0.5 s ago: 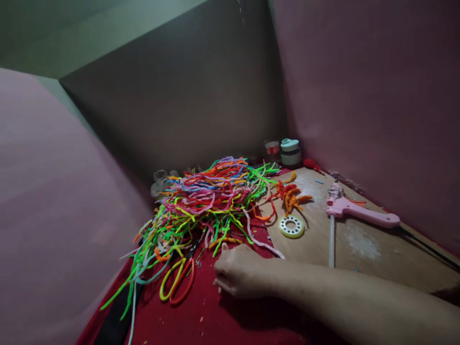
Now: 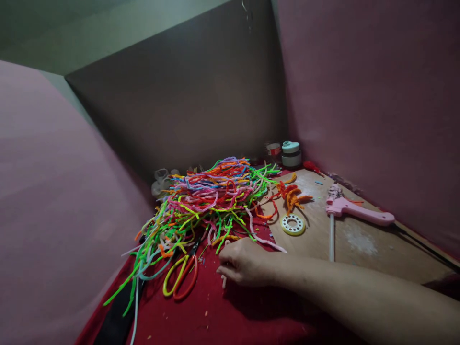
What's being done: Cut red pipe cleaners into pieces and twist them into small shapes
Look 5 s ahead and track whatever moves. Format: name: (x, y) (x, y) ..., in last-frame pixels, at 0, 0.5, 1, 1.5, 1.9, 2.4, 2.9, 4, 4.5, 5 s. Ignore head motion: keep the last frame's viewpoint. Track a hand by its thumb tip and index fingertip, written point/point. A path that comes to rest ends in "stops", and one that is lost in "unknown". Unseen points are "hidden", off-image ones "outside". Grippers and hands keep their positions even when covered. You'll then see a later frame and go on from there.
long red pipe cleaner: hidden hidden (234, 184) (228, 187) (220, 146) (201, 176) (194, 200) (179, 235) (178, 232) (176, 239)
right hand: (228, 270)/(235, 270) (220, 289)/(227, 289) (239, 181)/(240, 183) (242, 169)/(240, 171) (255, 148)/(256, 149) (242, 174)/(246, 175) (232, 200)/(235, 205) (221, 254)/(218, 264) (227, 238)/(230, 248) (227, 245)/(229, 258)

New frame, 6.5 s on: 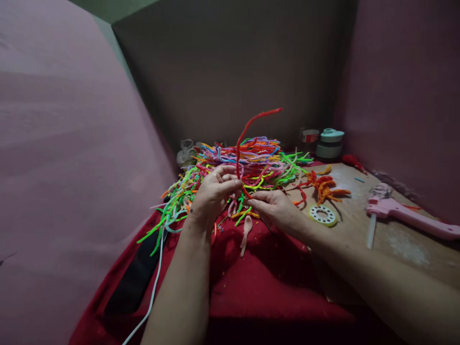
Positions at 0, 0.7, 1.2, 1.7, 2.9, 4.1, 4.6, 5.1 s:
long red pipe cleaner: (239, 146) (204, 162) (204, 168) (211, 172) (217, 167) (225, 169) (245, 176) (252, 172)
left hand: (249, 182)/(245, 170) (243, 176)/(241, 169) (244, 178)/(243, 172) (250, 181)/(248, 178) (261, 190)/(258, 193) (257, 199)/(258, 202) stops
right hand: (253, 201)/(256, 210) (256, 205)/(253, 205) (257, 201)/(255, 205) (260, 189)/(251, 205) (261, 194)/(263, 198) (264, 200)/(267, 205) (257, 195)/(262, 199) (261, 196)/(263, 196)

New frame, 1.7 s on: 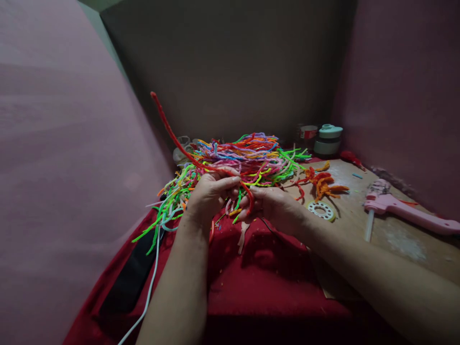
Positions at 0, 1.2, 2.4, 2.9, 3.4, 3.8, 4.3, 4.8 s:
long red pipe cleaner: (206, 169) (212, 164) (221, 165) (241, 173) (248, 169) (241, 175) (257, 143) (268, 137)
scissors with yellow and red handles: (214, 224) (214, 224) hidden hidden hidden (208, 228) (204, 228) (212, 235)
left hand: (247, 178)/(245, 175) (258, 187)/(255, 190) (254, 196)/(255, 199) (254, 199)/(254, 203) (256, 198)/(256, 200) (217, 213)/(216, 216) (200, 235)/(203, 228) unknown
right hand: (257, 186)/(248, 202) (258, 191)/(260, 195) (261, 197)/(264, 202) (254, 192)/(259, 196) (258, 193)/(260, 194) (253, 206)/(254, 204) (258, 201)/(258, 196) (255, 200)/(255, 197)

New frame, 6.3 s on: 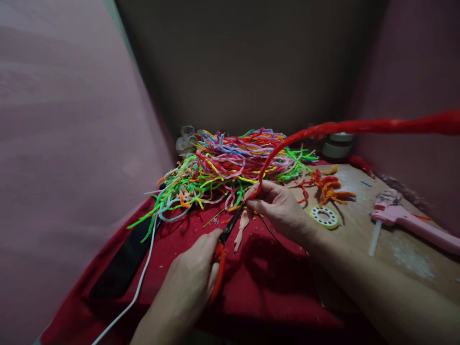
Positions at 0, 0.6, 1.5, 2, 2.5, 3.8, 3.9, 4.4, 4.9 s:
long red pipe cleaner: (295, 138) (306, 151) (301, 146) (296, 142) (292, 143) (232, 164) (234, 163) (242, 180) (244, 184)
scissors with yellow and red handles: (221, 243) (226, 245) (229, 243) (232, 242) (222, 236) (215, 235) stops
left hand: (225, 253)/(233, 230) (230, 251)/(237, 237) (231, 250)/(239, 234) (237, 246)/(242, 238) (230, 237)/(233, 233) (255, 173)/(246, 182) (255, 170)/(247, 178) (255, 177)/(250, 188) (255, 182)/(249, 194)
right hand: (253, 201)/(255, 198) (253, 196)/(253, 199) (254, 197)/(252, 202) (255, 197)/(252, 202) (254, 201)/(252, 204) (253, 203)/(259, 202) (254, 202)/(260, 200) (256, 193)/(255, 196) (257, 193)/(264, 205)

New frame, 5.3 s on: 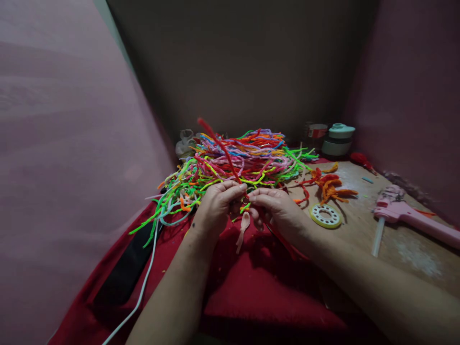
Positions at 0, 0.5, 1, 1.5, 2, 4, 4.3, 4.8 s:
long red pipe cleaner: (241, 187) (241, 192) (244, 190) (243, 191) (242, 195) (236, 196) (235, 201) (241, 211)
scissors with yellow and red handles: (214, 239) (214, 239) (213, 225) (203, 233) (221, 230) (217, 224) (222, 235) (222, 235)
left hand: (253, 185)/(247, 196) (247, 182)/(241, 197) (210, 232)/(211, 230) (204, 242)/(205, 226) (210, 243)/(218, 218) (229, 214)/(226, 207) (240, 187)/(242, 192) (241, 186)/(240, 192)
right hand: (256, 197)/(256, 203) (253, 201)/(255, 203) (254, 198)/(256, 199) (255, 196)/(255, 198) (255, 196)/(253, 197) (256, 206)/(252, 201) (250, 208)/(247, 207) (250, 210)/(251, 212)

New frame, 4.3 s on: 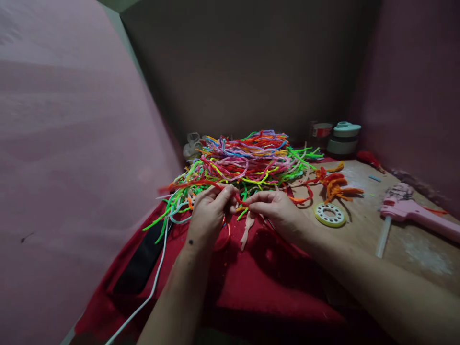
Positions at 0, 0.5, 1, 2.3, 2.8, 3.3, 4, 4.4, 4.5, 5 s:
long red pipe cleaner: (239, 199) (244, 208) (245, 199) (245, 211) (245, 214) (249, 214) (258, 210) (260, 211) (265, 213) (274, 239)
left hand: (243, 186)/(245, 190) (244, 185)/(244, 191) (249, 191)/(249, 194) (243, 189)/(248, 197) (225, 183)/(228, 183) (221, 185)/(224, 181) (235, 192)/(233, 188) (232, 187)/(230, 188) (229, 186)/(227, 190) (246, 198)/(247, 200)
right hand: (253, 205)/(251, 205) (253, 207)/(254, 210) (254, 203)/(254, 203) (248, 212)/(256, 215) (249, 214)/(255, 216) (249, 212)/(256, 214) (252, 205)/(248, 211) (255, 202)/(245, 210) (258, 201)/(245, 210) (255, 206)/(251, 215)

